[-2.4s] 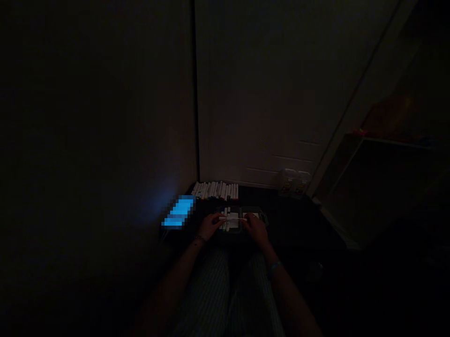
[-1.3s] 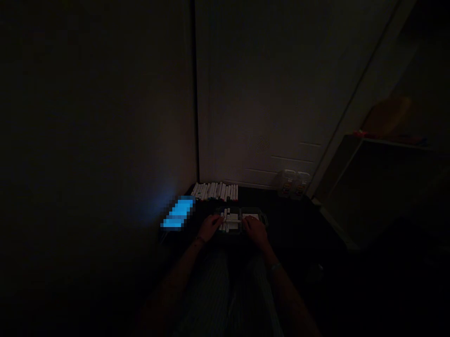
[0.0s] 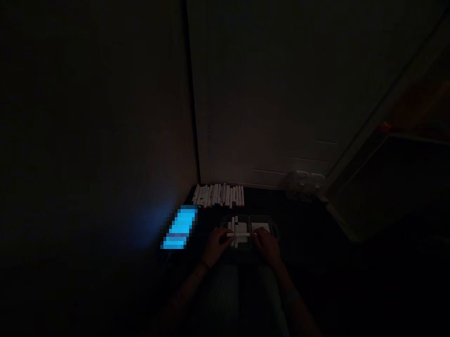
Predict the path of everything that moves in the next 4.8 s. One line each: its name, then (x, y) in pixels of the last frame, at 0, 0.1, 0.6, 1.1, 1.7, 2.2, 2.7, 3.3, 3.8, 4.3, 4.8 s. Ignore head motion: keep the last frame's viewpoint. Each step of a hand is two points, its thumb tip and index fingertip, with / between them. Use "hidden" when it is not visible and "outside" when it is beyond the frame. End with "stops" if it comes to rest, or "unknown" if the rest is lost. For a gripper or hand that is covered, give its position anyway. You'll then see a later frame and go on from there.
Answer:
left hand: (233, 238)/(233, 234) (231, 238)/(232, 234) (226, 239)/(228, 235) (225, 237)/(227, 236) (228, 234)/(229, 231) stops

